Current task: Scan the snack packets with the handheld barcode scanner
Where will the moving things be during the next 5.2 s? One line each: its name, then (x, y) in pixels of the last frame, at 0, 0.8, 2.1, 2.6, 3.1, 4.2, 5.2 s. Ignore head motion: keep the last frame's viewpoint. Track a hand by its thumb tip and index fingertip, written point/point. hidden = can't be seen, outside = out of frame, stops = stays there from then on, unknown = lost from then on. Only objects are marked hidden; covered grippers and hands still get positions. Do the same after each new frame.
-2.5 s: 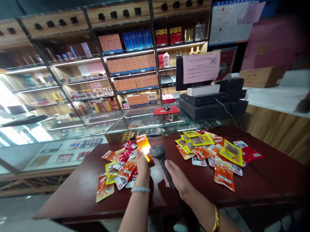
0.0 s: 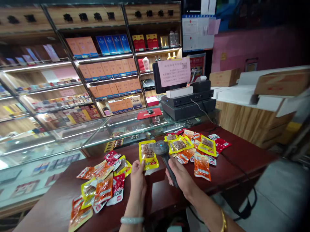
handheld barcode scanner: (165, 157) (129, 170) (114, 180) (116, 181) (143, 167) (192, 154) (138, 170)
yellow snack packet: (148, 155) (117, 172) (93, 178) (96, 179) hidden (109, 181) (109, 181)
long yellow snack packet: (180, 145) (180, 145) (180, 145) (180, 145) (180, 145) (173, 148) (132, 159)
left hand: (145, 161)/(140, 165) (117, 178)/(111, 186) (95, 188)/(91, 198) (95, 183)/(90, 193) unknown
right hand: (170, 158)/(166, 162) (132, 166)/(133, 176) (112, 186)/(115, 184) (118, 183)/(120, 186) (146, 168)/(144, 172) (198, 155)/(193, 162) (140, 171)/(138, 174)

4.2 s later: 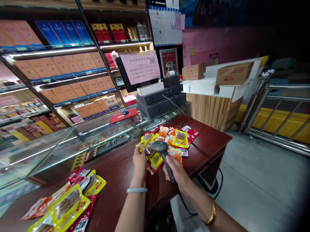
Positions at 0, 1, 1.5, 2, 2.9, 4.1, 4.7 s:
handheld barcode scanner: (163, 155) (103, 189) (79, 203) (146, 173) (151, 173) (78, 189) (160, 153)
long yellow snack packet: (149, 150) (101, 174) (68, 197) (78, 194) stops
orange snack packet: (154, 166) (154, 166) (154, 166) (154, 166) (140, 165) (44, 208) (48, 212)
yellow snack packet: hidden (152, 146) (152, 146) (152, 146) (152, 146) (152, 146) (146, 148)
left hand: (145, 148)/(143, 148) (80, 190)/(82, 197) (57, 209)/(50, 212) (137, 167)/(134, 163) (143, 170)/(135, 171) (68, 190)/(57, 196) (145, 146)/(143, 149)
right hand: (167, 155)/(165, 162) (102, 192)/(106, 192) (79, 205)/(87, 209) (149, 176)/(147, 177) (154, 177)/(151, 175) (77, 189)/(84, 196) (163, 151)/(163, 160)

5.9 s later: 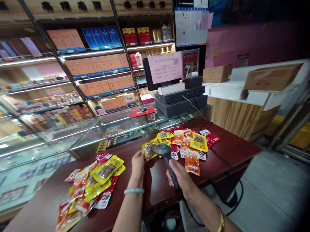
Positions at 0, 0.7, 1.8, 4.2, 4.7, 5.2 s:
handheld barcode scanner: (166, 159) (134, 169) (123, 165) (106, 169) (162, 148) (176, 144)
yellow snack packet: (151, 150) (131, 154) (98, 172) hidden hidden hidden
left hand: (145, 151)/(145, 151) (124, 160)/(125, 161) (115, 161)/(114, 160) unknown
right hand: (170, 159)/(167, 165) (137, 173)/(135, 173) (126, 164)/(127, 171) (109, 169)/(112, 175) (166, 147)/(163, 154) (180, 143)/(177, 150)

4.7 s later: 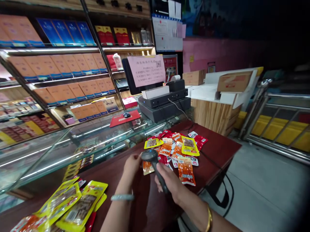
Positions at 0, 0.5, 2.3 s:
handheld barcode scanner: (153, 163) (169, 155) (94, 205)
left hand: (143, 155)/(142, 159) (150, 145)/(146, 146) outside
right hand: (158, 162)/(155, 170) (174, 154)/(171, 161) (94, 208)/(100, 212)

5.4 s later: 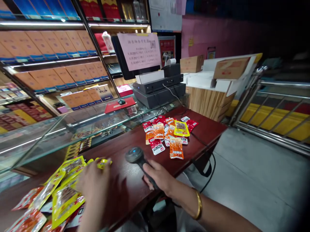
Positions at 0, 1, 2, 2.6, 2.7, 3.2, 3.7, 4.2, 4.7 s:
handheld barcode scanner: (139, 162) (160, 154) (80, 186) (122, 164) (138, 156) (174, 141) (165, 140) (120, 165) (41, 213)
red and white snack packet: (157, 147) (140, 149) (54, 193) (37, 205) (37, 205) (37, 205) (37, 205) (37, 205) hidden
orange snack packet: (150, 137) (150, 137) (150, 137) (150, 137) (150, 137) (152, 134) (147, 134) (113, 158) (21, 217)
right hand: (144, 164)/(141, 169) (165, 156)/(162, 162) (80, 183)/(90, 189) (127, 164)/(127, 171) (142, 156)/(141, 165) (179, 141)/(176, 149) (170, 143)/(166, 150) (124, 167)/(123, 171) (38, 211)/(57, 214)

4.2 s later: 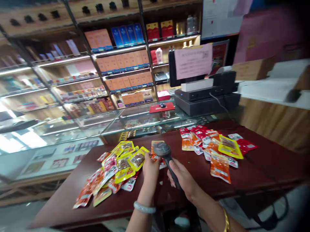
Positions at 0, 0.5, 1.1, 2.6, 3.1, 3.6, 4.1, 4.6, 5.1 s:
handheld barcode scanner: (165, 157) (119, 166) (147, 160) (179, 160) (138, 168) (131, 160) (197, 144) (223, 144) (211, 151)
orange snack packet: (156, 150) (106, 164) (109, 162) hidden hidden hidden hidden hidden hidden
orange snack packet: (188, 143) (188, 143) (188, 143) (154, 141) hidden hidden hidden hidden hidden
orange snack packet: hidden hidden hidden (194, 138) (194, 138) (194, 138) (194, 138) (193, 140) (187, 150)
left hand: (158, 157)/(152, 154) (108, 169)/(103, 169) (138, 157)/(134, 152) (152, 144)/(154, 146) unknown
right hand: (171, 160)/(166, 163) (120, 164)/(124, 172) (152, 161)/(149, 167) (185, 166)/(179, 168) (141, 171)/(142, 176) (132, 159)/(133, 166) (202, 144)/(196, 151) (230, 144)/(224, 155) (218, 151)/(212, 159)

